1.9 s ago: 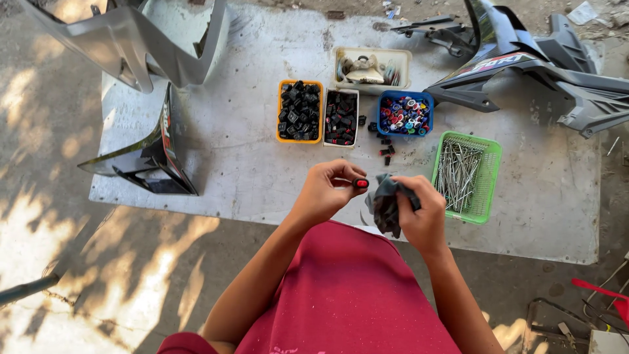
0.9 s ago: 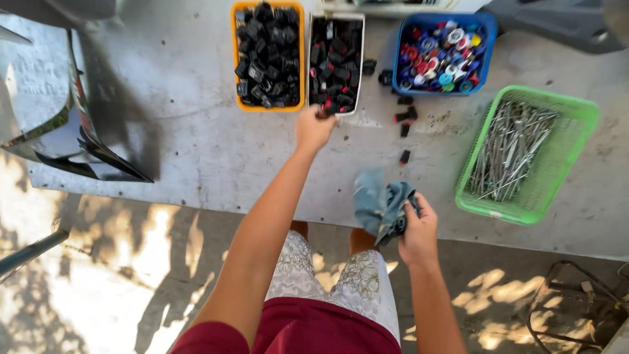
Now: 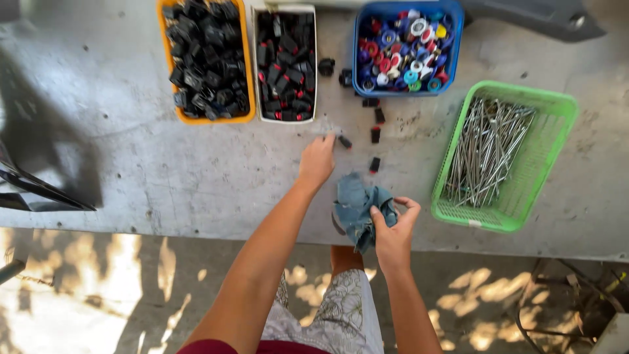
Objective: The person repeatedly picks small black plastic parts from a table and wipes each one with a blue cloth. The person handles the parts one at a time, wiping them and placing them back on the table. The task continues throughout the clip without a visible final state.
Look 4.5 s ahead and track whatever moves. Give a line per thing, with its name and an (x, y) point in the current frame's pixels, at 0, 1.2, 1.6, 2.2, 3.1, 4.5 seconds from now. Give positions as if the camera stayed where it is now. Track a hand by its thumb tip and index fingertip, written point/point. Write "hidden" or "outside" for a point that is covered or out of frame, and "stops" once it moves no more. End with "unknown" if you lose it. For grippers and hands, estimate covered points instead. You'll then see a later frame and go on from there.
blue cloth: (361, 209) outside hidden hidden hidden hidden
left hand: (333, 150)/(332, 138) outside outside unknown
right hand: (375, 208)/(395, 199) outside unknown

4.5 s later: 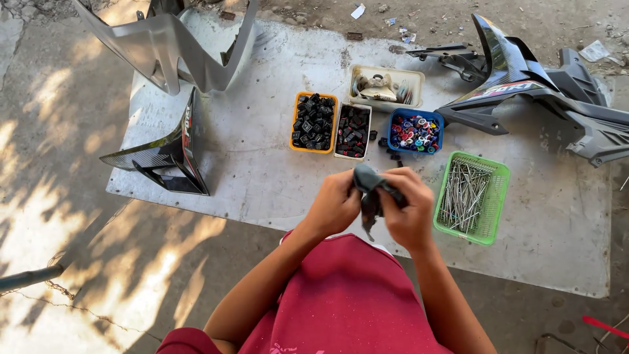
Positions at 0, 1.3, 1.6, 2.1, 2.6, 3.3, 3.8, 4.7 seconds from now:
blue cloth: (371, 192) (380, 197) (375, 197) (381, 208) (376, 193) (378, 186) (392, 187) (395, 178)
black switch with red tip: (390, 188) (390, 188) (390, 188) (384, 190) hidden hidden (379, 169) hidden
left hand: (358, 185)/(372, 191) (339, 121)/(334, 113) (363, 132)/(362, 126) (385, 197)/(385, 190) (364, 199)/(368, 198) (374, 174)/(380, 164) (378, 169)/(378, 162) (396, 167)/(400, 175)
right hand: (378, 187)/(375, 182) (391, 198)/(389, 191) (385, 201)/(382, 196) (399, 208)/(400, 204) (379, 197)/(380, 189) (379, 188)/(381, 176) (398, 179)/(398, 175) (401, 176)/(401, 172)

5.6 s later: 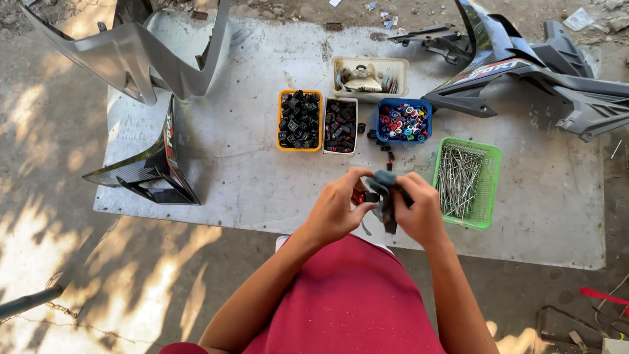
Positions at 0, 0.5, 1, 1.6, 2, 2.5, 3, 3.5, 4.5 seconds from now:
blue cloth: (386, 194) (360, 223) (364, 180) (368, 159) (380, 179) (385, 174) (376, 179) (388, 163) (370, 192)
black switch with red tip: (365, 197) (353, 176) (348, 119) (344, 81) hidden hidden hidden hidden hidden
black switch with red tip: (389, 166) (389, 166) (389, 166) (389, 166) (384, 157) (371, 168) (370, 167) (368, 163) hidden
left hand: (371, 205)/(372, 174) (357, 185)/(354, 177) (344, 184)/(351, 163) (346, 86)/(342, 86) (383, 157)/(382, 148) (376, 166)/(371, 160) (365, 177)/(368, 166) (363, 163)/(369, 153) (368, 188)/(381, 160)
right hand: (393, 189)/(387, 186) (366, 208)/(361, 204) (368, 185)/(364, 176) (368, 155)/(370, 153) (390, 166)/(398, 167) (388, 171)/(391, 169) (378, 177)/(380, 170) (394, 156)/(394, 149) (377, 185)/(369, 180)

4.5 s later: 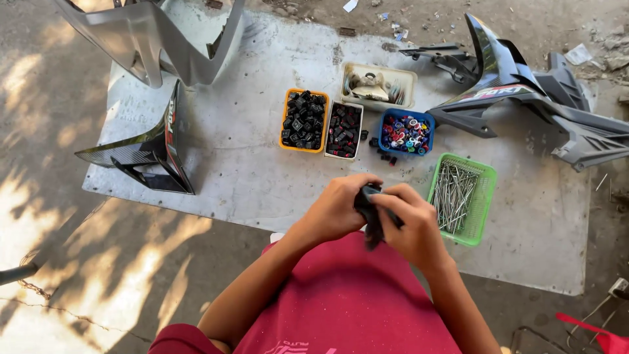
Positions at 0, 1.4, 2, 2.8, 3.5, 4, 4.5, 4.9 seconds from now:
blue cloth: (371, 211) (376, 209) (380, 206) (359, 184) (365, 175) (352, 184) (355, 206) (360, 205)
black switch with red tip: hidden hidden (358, 207) (329, 103) hidden hidden hidden hidden
black plastic switch: (364, 135) (364, 135) (364, 135) (364, 135) (353, 150) hidden hidden hidden
left hand: (369, 206)/(384, 181) (371, 208)/(364, 194) (368, 210)/(362, 201) (333, 100)/(333, 94) (359, 152)/(355, 143) (352, 181)/(364, 179) (345, 181)/(352, 197) (347, 176)/(351, 203)
right hand: (378, 204)/(371, 200) (371, 210)/(382, 196) (381, 196)/(382, 191) (374, 176)/(373, 172) (368, 171)/(374, 167) (353, 184)/(355, 183) (352, 198)/(348, 197) (368, 199)/(368, 195)

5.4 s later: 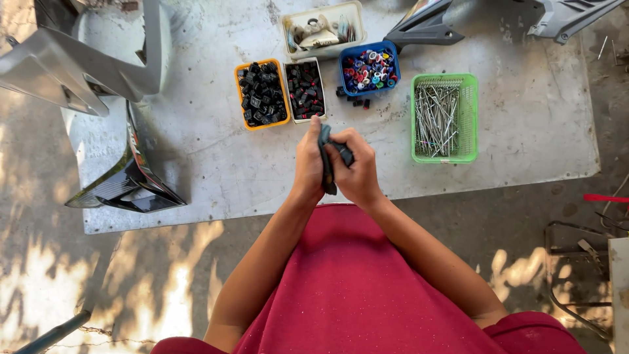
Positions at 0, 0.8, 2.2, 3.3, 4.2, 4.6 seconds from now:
blue cloth: (329, 157) (342, 157) (360, 145) (355, 139) (347, 144) (355, 135)
black plastic switch: hidden (327, 142) (268, 58) hidden hidden hidden
black plastic switch: (340, 91) (340, 91) (340, 91) hidden (342, 163) (347, 145)
left hand: (315, 115)/(325, 142) (341, 132)/(321, 135) (278, 67)/(274, 55) (328, 82)/(328, 80) (327, 141)/(336, 135) (327, 145)/(323, 125)
right hand: (326, 145)/(326, 142) (338, 140)/(335, 148) (361, 149)/(361, 145) (360, 136)/(362, 131) (352, 137)/(349, 138) (358, 125)/(354, 126)

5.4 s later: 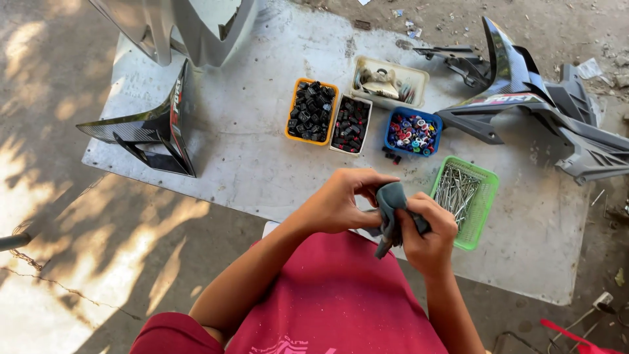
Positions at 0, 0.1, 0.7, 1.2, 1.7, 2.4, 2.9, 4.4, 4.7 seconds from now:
blue cloth: (393, 211) (391, 215) (410, 198) (378, 209) (349, 194) (364, 182) (371, 175) (396, 195) (408, 197)
black plastic switch: (373, 197) (373, 200) (391, 187) (373, 186) (310, 99) hidden hidden hidden hidden
small black switch: (389, 155) (389, 155) (389, 155) (389, 155) (389, 155) (389, 155) (371, 141) hidden hidden
left hand: (385, 216)/(400, 184) (383, 218)/(398, 190) (386, 203)/(402, 168) (371, 198)/(379, 173) (310, 108)/(307, 97) (358, 112)/(360, 110) (371, 139)/(374, 135) (376, 177)/(378, 179) (381, 177)/(379, 181)
right hand: (397, 206)/(394, 210) (392, 202)/(388, 202) (416, 187)/(414, 182) (391, 185)/(388, 188) (354, 184)/(353, 182) (367, 179)/(365, 177) (379, 174)/(382, 170) (408, 185)/(411, 179) (415, 186)/(416, 180)

